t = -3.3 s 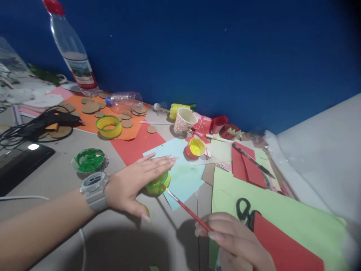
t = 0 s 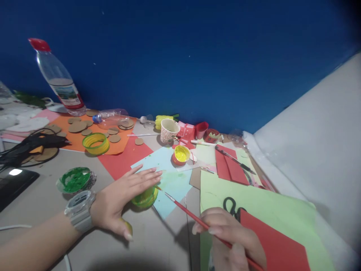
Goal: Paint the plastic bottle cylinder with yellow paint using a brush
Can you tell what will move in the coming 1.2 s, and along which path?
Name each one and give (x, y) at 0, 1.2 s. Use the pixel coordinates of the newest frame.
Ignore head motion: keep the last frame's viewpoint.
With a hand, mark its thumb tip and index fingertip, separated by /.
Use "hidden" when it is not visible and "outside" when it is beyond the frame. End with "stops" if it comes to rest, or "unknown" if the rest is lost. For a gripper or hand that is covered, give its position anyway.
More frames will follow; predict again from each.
red-handled paintbrush: (213, 232) (251, 209)
left hand: (135, 244)/(160, 179) (129, 245)/(145, 192)
right hand: (235, 247)/(213, 232) (238, 190)/(224, 200)

